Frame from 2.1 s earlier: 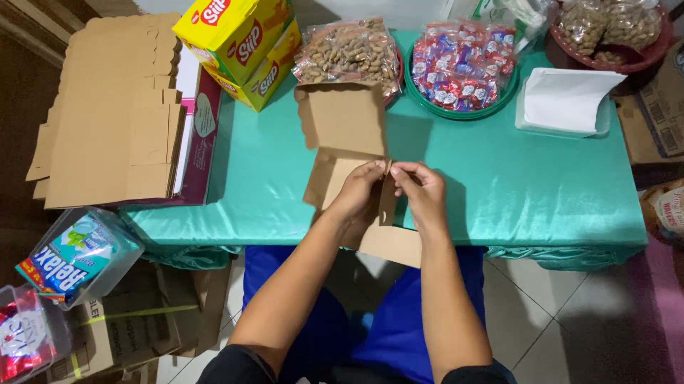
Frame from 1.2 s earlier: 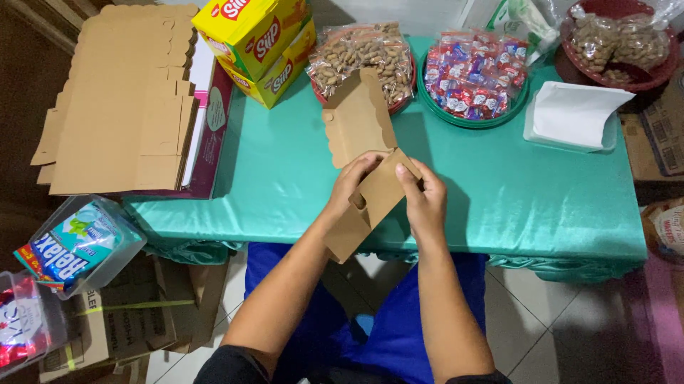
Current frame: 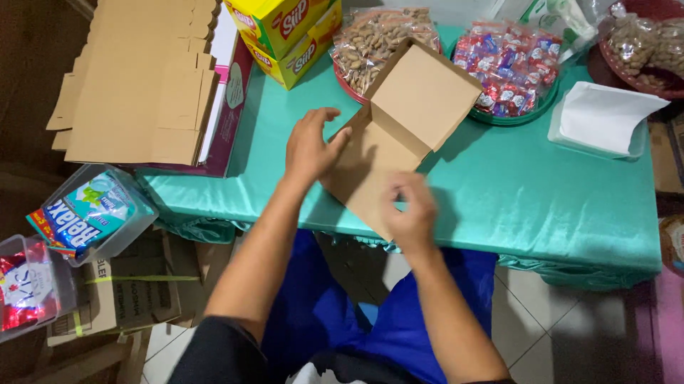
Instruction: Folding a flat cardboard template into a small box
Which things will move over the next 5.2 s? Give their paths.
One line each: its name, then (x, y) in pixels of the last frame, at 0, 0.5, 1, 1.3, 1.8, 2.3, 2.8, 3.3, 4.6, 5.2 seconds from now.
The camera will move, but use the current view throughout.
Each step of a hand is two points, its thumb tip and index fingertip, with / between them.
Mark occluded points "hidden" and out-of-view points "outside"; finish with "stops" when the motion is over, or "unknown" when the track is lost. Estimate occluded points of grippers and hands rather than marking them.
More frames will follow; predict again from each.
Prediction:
brown cardboard box template: (395, 133) (398, 140) (383, 130) (412, 141) (412, 147) (409, 145) (405, 141) (403, 140) (414, 148) (404, 153)
left hand: (349, 132)/(339, 114) (351, 175)/(347, 176) (362, 166)/(358, 166) (381, 176)/(376, 176) (384, 180)/(379, 176) (363, 164)/(367, 171) (367, 162)/(366, 164) (369, 160)/(367, 160) (361, 175)/(365, 183) (380, 168)/(356, 121)
right hand: (392, 187)/(386, 184) (351, 213)/(357, 207) (391, 170)/(388, 175) (390, 165)/(384, 166) (392, 165)/(387, 165) (392, 166)/(387, 168) (381, 164)/(378, 168) (379, 159)/(376, 164) (390, 159)/(430, 136) (372, 181)/(392, 163)

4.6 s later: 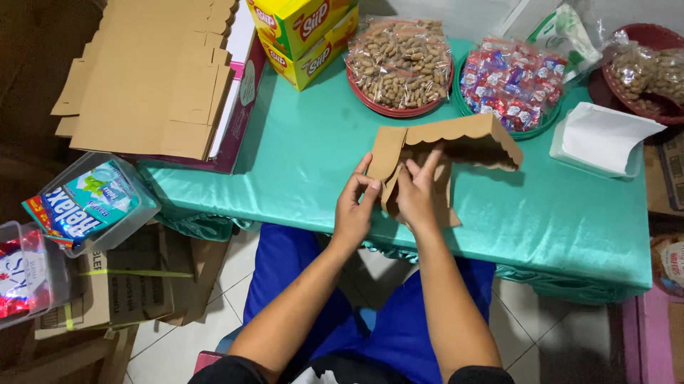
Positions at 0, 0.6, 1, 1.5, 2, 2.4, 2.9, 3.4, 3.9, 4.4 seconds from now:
brown cardboard box template: (427, 158) (416, 162) (397, 141) (392, 143) (406, 127) (409, 129) (405, 128) (400, 128) (406, 145) (405, 143)
left hand: (374, 181)/(378, 189) (392, 175)/(372, 128) (365, 134)/(360, 136) (352, 184)/(344, 194) (374, 172)/(376, 171) (390, 173)/(387, 175) (380, 179)/(377, 179) (351, 173)/(341, 166) (347, 174)/(343, 174) (344, 173)/(339, 176)
right hand: (402, 167)/(442, 147) (382, 187)/(402, 171) (366, 182)/(408, 145) (363, 208)/(365, 206) (395, 175)/(389, 172) (397, 180)/(394, 179) (380, 178)/(383, 163) (352, 173)/(352, 171) (356, 176)/(354, 174) (354, 179)/(353, 178)

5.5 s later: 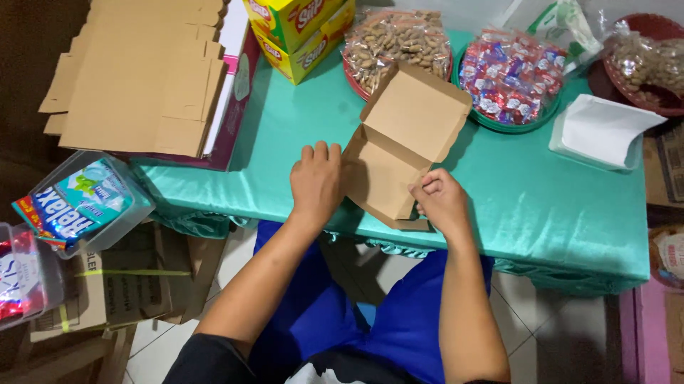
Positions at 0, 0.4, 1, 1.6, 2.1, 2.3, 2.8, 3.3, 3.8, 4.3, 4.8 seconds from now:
brown cardboard box template: (398, 144) (396, 142) (403, 132) (395, 124) (360, 118) (362, 117) (357, 116) (386, 112) (353, 115) stops
left hand: (331, 163)/(331, 158) (406, 223)/(404, 227) (396, 214)/(388, 210) (384, 171)/(383, 173) (376, 170)/(372, 157) (380, 171)/(378, 159) (382, 171)/(381, 172) (400, 168)/(406, 169) (389, 160)/(393, 166) (394, 166)/(394, 165) (396, 165)/(397, 166)
right hand: (412, 189)/(422, 186) (425, 186)/(430, 175) (430, 178)/(436, 167) (422, 161)/(425, 148) (382, 180)/(390, 159) (386, 176)/(394, 172) (398, 179)/(396, 175) (421, 162)/(421, 164) (406, 161)/(409, 163) (399, 160)/(403, 160) (402, 164)/(404, 160)

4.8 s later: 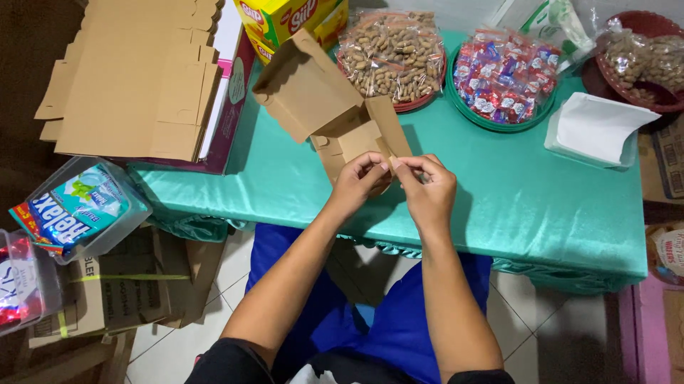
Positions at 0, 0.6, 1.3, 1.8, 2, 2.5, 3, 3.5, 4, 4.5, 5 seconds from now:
brown cardboard box template: (342, 117) (345, 116) (345, 116) (349, 109) (343, 115) (353, 109) (354, 108) (381, 127) (389, 138) stops
left hand: (391, 166)/(391, 166) (390, 167)/(391, 169) (383, 165)/(387, 170) (373, 160)/(376, 163) (384, 163)/(373, 168) (368, 156)/(362, 160) (379, 160)/(377, 166) (415, 198)/(410, 204) (352, 155)/(341, 133) (340, 103)/(342, 102) (349, 112)/(353, 95)
right hand: (396, 164)/(397, 160) (401, 169)/(396, 167) (398, 170)/(395, 166) (388, 165)/(401, 144) (385, 168)/(392, 155) (380, 169)/(389, 157) (385, 171)/(394, 160) (411, 166)/(437, 149) (417, 170)/(426, 153) (450, 128)/(447, 125) (444, 128)/(442, 113)

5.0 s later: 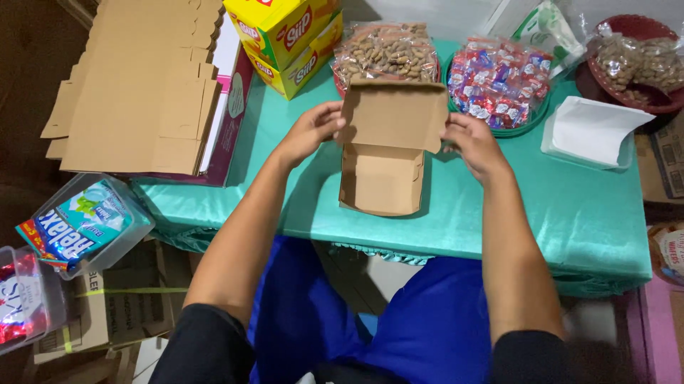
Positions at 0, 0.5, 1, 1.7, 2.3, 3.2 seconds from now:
brown cardboard box template: (387, 147) (383, 180) (382, 185) (389, 164) (386, 159) (383, 156)
left hand: (345, 120)/(348, 104) (335, 176)/(348, 162) (334, 203)/(332, 165) (349, 186)/(338, 155) (356, 186)/(353, 161) (343, 176)/(340, 153)
right hand: (439, 133)/(437, 119) (432, 180)/(424, 165) (439, 210)/(447, 175) (415, 196)/(440, 169) (418, 196)/(425, 171) (420, 181)/(425, 166)

